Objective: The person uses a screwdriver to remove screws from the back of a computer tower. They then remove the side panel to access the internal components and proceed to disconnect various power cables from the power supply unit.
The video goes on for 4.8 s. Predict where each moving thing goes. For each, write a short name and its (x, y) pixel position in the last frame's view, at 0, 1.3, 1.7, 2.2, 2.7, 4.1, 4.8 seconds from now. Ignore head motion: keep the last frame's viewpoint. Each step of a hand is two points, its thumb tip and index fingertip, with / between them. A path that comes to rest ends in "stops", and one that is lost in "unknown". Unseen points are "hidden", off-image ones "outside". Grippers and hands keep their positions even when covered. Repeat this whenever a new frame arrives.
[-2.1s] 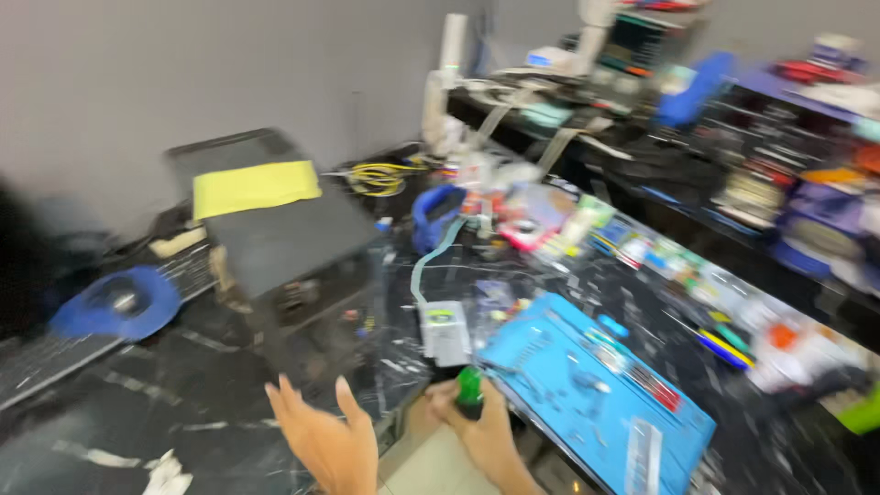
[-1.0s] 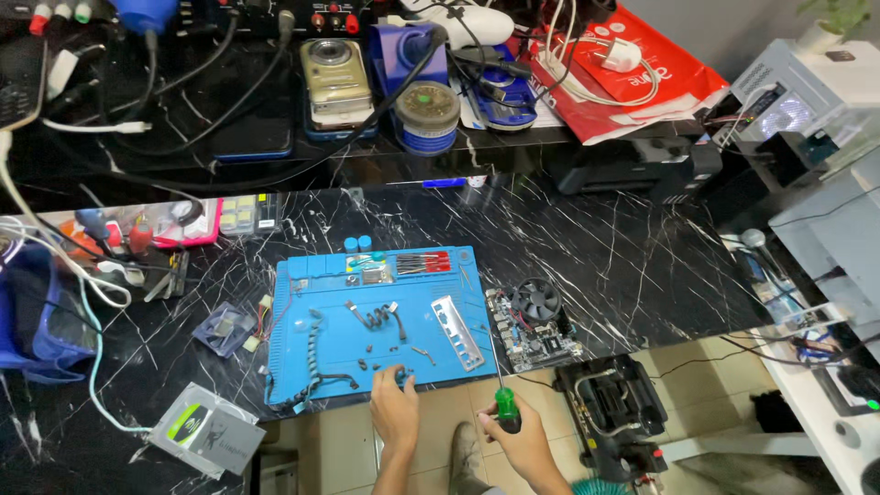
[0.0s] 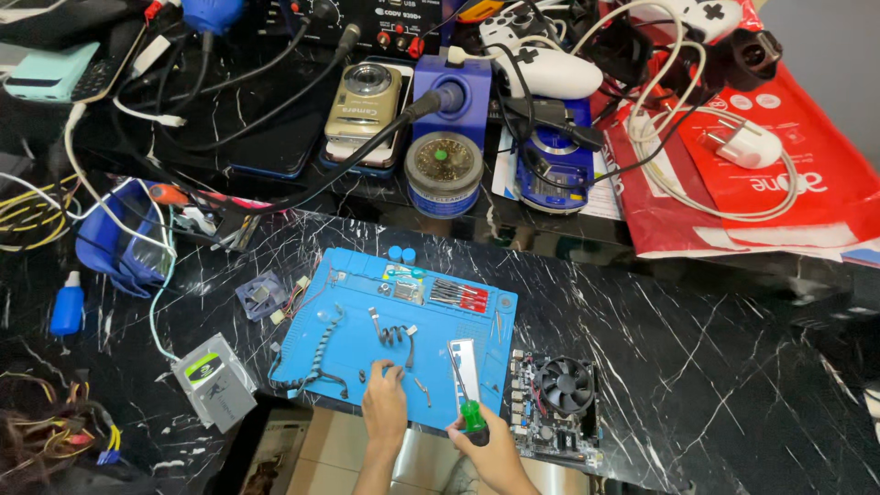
green and black screwdriver: (469, 406) hidden outside outside outside outside outside
left hand: (399, 371)/(399, 369) outside outside outside outside outside outside

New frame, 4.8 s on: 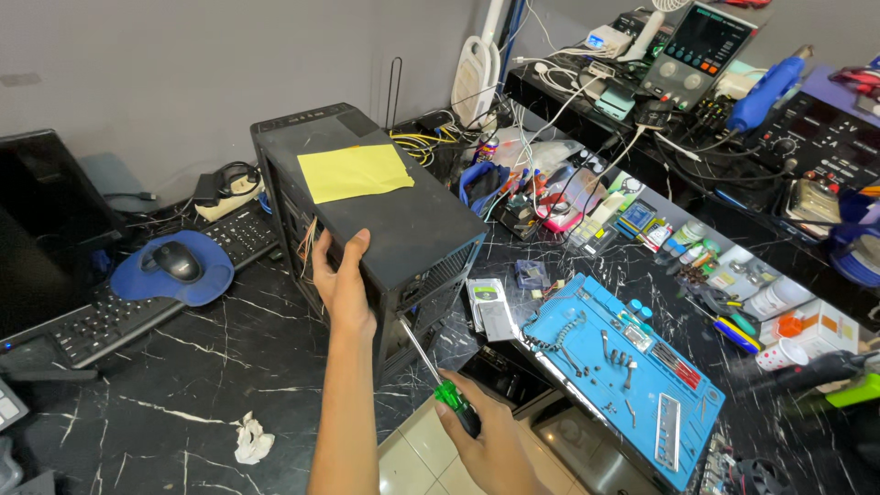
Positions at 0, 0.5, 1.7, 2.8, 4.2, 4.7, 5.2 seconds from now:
left hand: (362, 235)/(335, 223) (361, 235)/(331, 231) (414, 359)/(437, 342) (422, 356)/(428, 351) (422, 341)/(432, 340) (419, 346)/(426, 331) (420, 339)/(422, 339)
right hand: (439, 404)/(438, 372) (439, 403)/(437, 371) (446, 391)/(433, 409) (468, 402)/(449, 425) (461, 404)/(427, 427) (471, 400)/(443, 423) (465, 393)/(440, 427)

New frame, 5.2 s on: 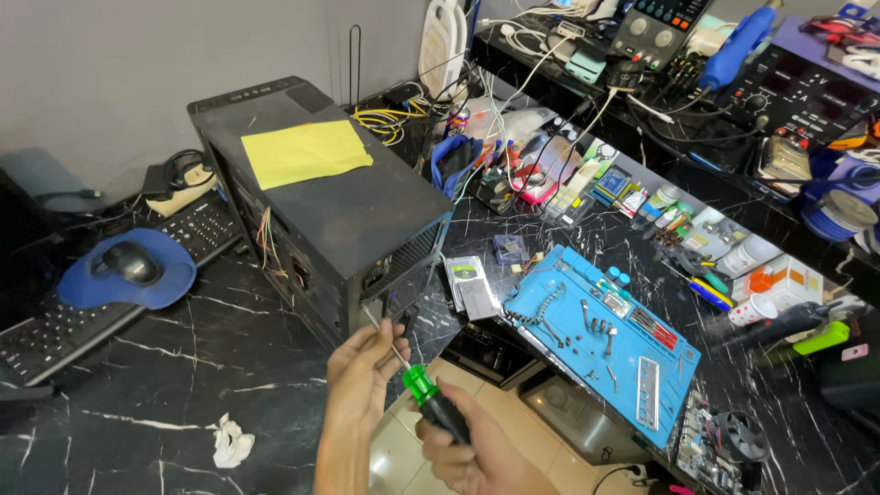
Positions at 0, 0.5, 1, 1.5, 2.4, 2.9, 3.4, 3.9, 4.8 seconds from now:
left hand: (391, 327)/(393, 327) (385, 328)/(392, 319) (383, 329)/(390, 329) (389, 320)/(392, 330) (386, 320)/(389, 324) (387, 314)/(385, 319) (382, 312)/(384, 316) (380, 313)/(383, 313) (383, 310)/(383, 309)
right hand: (440, 379)/(417, 416) (438, 375)/(435, 420) (423, 390)/(415, 404) (422, 396)/(420, 378) (410, 417)/(426, 373) (421, 392)/(420, 374) (415, 399)/(417, 376) (410, 390)/(419, 383) (432, 356)/(421, 391)

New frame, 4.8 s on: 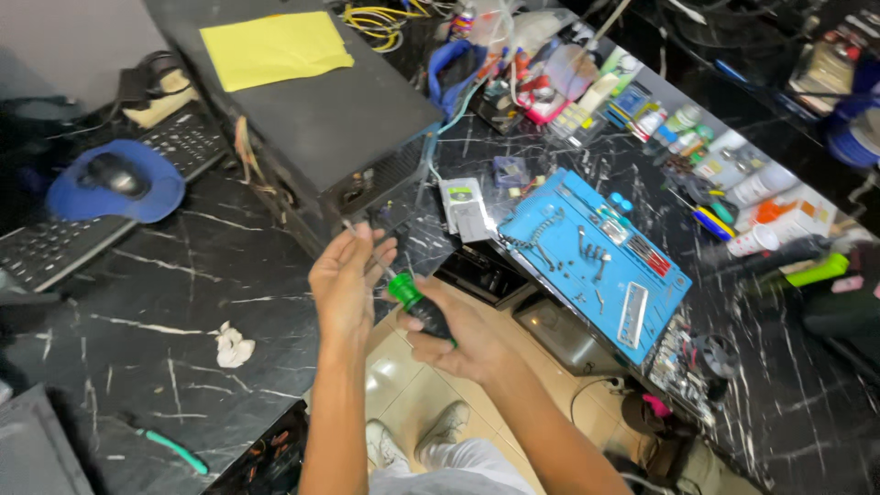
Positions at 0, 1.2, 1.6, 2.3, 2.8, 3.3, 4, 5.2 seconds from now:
green and black screwdriver: (401, 286) (437, 312) (491, 321) (496, 329) (545, 342) (611, 381) (612, 376) (531, 358)
small metal screw: hidden hidden hidden hidden hidden (600, 274) (605, 279) (490, 310)
left hand: (366, 226)/(367, 226) (387, 261)/(380, 238) (437, 283)/(442, 279) (468, 291)/(469, 290) (537, 288)/(535, 289) (591, 293)/(590, 287) (596, 281)/(601, 278) (488, 310)/(484, 305)
right hand: (412, 272)/(400, 305) (455, 313)/(448, 335) (501, 322)/(485, 325) (500, 335)/(492, 329) (549, 341)/(540, 345) (616, 383)/(598, 381) (618, 379)/(597, 378) (537, 362)/(528, 368)

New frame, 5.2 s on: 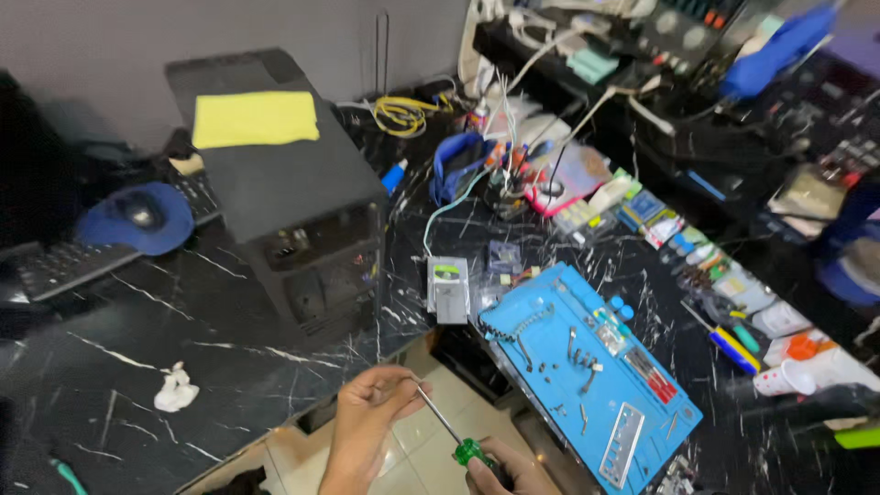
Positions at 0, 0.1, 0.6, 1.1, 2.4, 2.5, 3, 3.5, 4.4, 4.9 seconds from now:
green and black screwdriver: (465, 448) (459, 440) (477, 387) (427, 300) (404, 281) (403, 279) (397, 283) (400, 280) (415, 271) (414, 269)
small metal screw: (415, 382) (401, 380) (408, 332) (378, 239) (363, 221) (361, 218) (363, 215) (364, 214) (367, 213) (371, 207)
left hand: (415, 382)/(411, 376) (401, 380)/(397, 369) (403, 331)/(410, 321) (374, 247)/(378, 241) (356, 230)/(362, 229) (356, 229)/(361, 229) (360, 223)/(362, 227) (379, 251)/(389, 237) (393, 243)/(400, 236) (397, 233)/(395, 239)
right hand: (469, 454)/(461, 462) (463, 444)/(463, 462) (478, 394)/(477, 416) (430, 314)/(431, 324) (410, 289)/(395, 276) (410, 288)/(395, 275) (391, 298)/(409, 303) (406, 295)/(403, 294) (444, 291)/(413, 299) (439, 278)/(419, 308)

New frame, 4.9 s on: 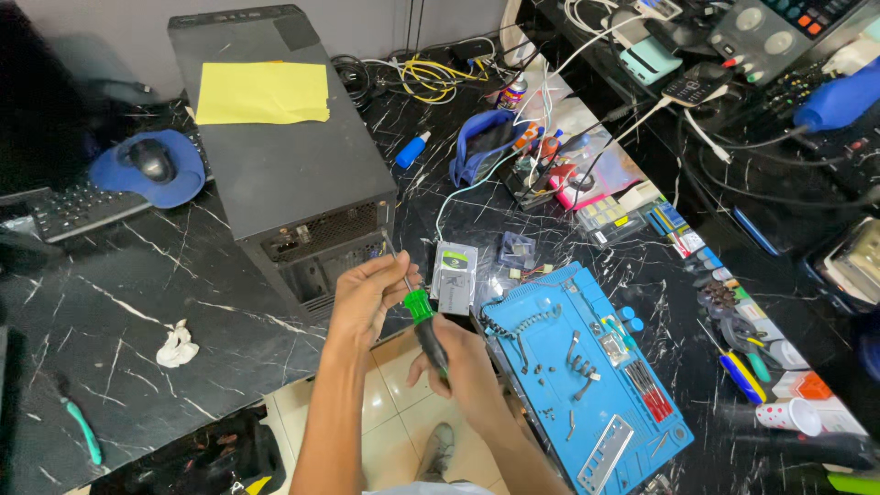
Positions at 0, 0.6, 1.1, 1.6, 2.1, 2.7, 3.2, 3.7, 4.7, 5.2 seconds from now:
right hand: (439, 317)/(415, 341) (448, 314)/(409, 325) (443, 308)/(400, 317) (455, 308)/(420, 311) (420, 329)/(425, 319) (435, 307)/(413, 327) (443, 304)/(415, 319) (445, 296)/(419, 316) (436, 295)/(439, 330) (423, 307)/(405, 319)

